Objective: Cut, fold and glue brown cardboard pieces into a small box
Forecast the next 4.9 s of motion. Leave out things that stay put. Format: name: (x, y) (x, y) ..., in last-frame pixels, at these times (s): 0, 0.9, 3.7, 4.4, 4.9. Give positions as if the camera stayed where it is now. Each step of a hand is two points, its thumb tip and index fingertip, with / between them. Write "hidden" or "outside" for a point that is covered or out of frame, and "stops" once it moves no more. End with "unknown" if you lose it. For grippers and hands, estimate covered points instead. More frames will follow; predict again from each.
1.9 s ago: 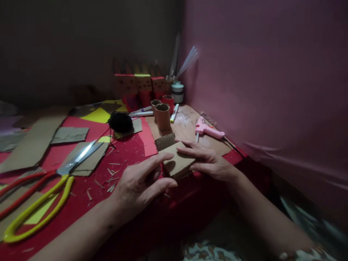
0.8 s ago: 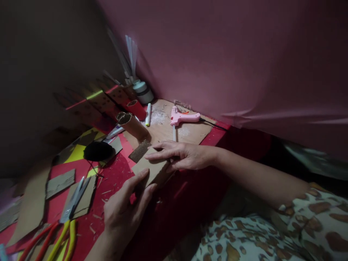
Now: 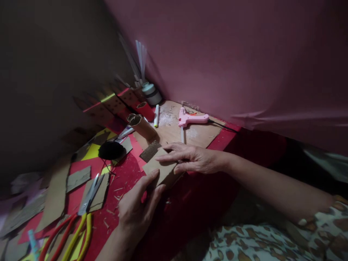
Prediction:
small brown cardboard box: (160, 167) (159, 171) (178, 176) (158, 161) (159, 168)
left hand: (159, 185)/(156, 174) (148, 156)/(152, 159) (159, 190)/(160, 174) (153, 183)/(149, 181) unknown
right hand: (172, 171)/(155, 162) (172, 175)/(157, 169) unknown

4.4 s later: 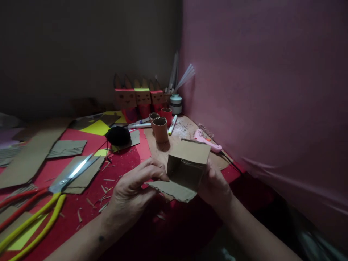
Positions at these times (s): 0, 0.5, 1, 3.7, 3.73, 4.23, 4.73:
small brown cardboard box: (184, 170) (185, 177) (186, 186) (187, 168) (188, 169) (194, 173) (189, 178)
right hand: (209, 170)/(189, 154) (206, 175)/(187, 156) (214, 204)/(190, 152) (208, 166)/(191, 160) (207, 166)/(191, 160) (221, 177)/(193, 159) (197, 173)/(186, 164)

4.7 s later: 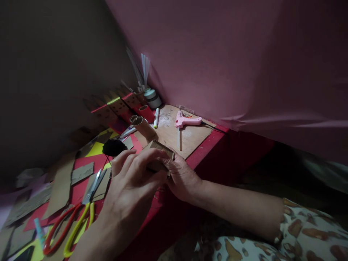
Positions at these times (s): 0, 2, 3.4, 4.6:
small brown cardboard box: (159, 157) (158, 170) (147, 180) (147, 162)
left hand: (156, 168)/(163, 157) (157, 182)/(162, 183) (144, 180)/(139, 152) (142, 153)/(148, 154)

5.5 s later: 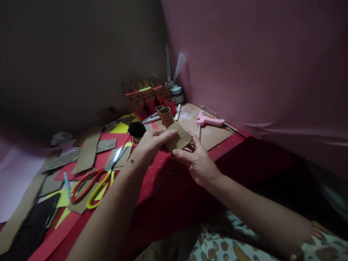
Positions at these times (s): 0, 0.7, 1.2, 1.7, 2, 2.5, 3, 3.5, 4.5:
small brown cardboard box: (177, 139) (174, 141) (169, 142) (165, 140) (158, 140) (159, 143) (157, 146) (158, 146) (153, 143)
left hand: (180, 131)/(178, 137) (177, 133)/(176, 137) (171, 134)/(172, 136) (167, 133)/(168, 134) (161, 131)/(163, 138) (160, 131)/(163, 141) (161, 134)/(160, 144) (161, 134)/(162, 141) (147, 126)/(154, 132)
right hand: (174, 151)/(183, 131) (175, 147)/(179, 127) (181, 143)/(187, 135) (174, 139)/(182, 140) (171, 138)/(174, 136) (166, 152)/(157, 159) (165, 152)/(161, 161) (163, 152)/(160, 158) (157, 149)/(144, 135)

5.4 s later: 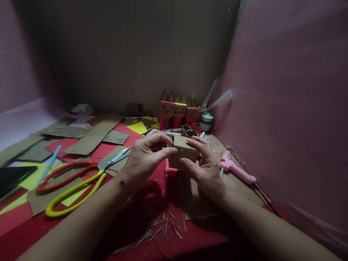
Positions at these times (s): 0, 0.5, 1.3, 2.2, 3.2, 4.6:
small brown cardboard box: (184, 152) (179, 150) (189, 160) (195, 172) (198, 172) (189, 164)
left hand: (177, 148)/(173, 146) (178, 152)/(177, 153) (178, 166)/(175, 169) (176, 185)/(175, 193) (180, 185)/(177, 190) (178, 173)/(176, 177)
right hand: (183, 159)/(187, 142) (183, 156)/(183, 140) (193, 166)/(200, 141) (203, 193)/(196, 195) (204, 189)/(199, 188) (197, 173)/(200, 176)

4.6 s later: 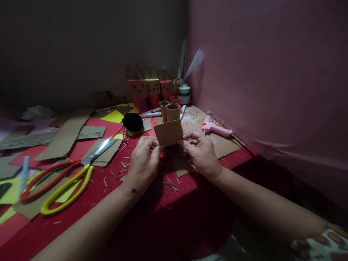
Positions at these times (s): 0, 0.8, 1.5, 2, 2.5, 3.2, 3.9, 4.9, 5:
small brown cardboard box: (169, 135) (169, 131) (165, 129) (150, 120) (154, 125) (158, 127) (155, 127) stops
left hand: (161, 145)/(160, 150) (163, 140)/(153, 136) (165, 138)/(163, 124) (150, 128)/(147, 120) (152, 130)/(151, 124) (152, 131)/(148, 122) (154, 136)/(149, 125) stops
right hand: (177, 140)/(182, 142) (176, 139)/(184, 141) (174, 138)/(182, 139) (160, 126)/(169, 117) (156, 131)/(157, 112) (161, 132)/(159, 114) (158, 137)/(156, 115) (166, 130)/(157, 112) (168, 129)/(157, 111)

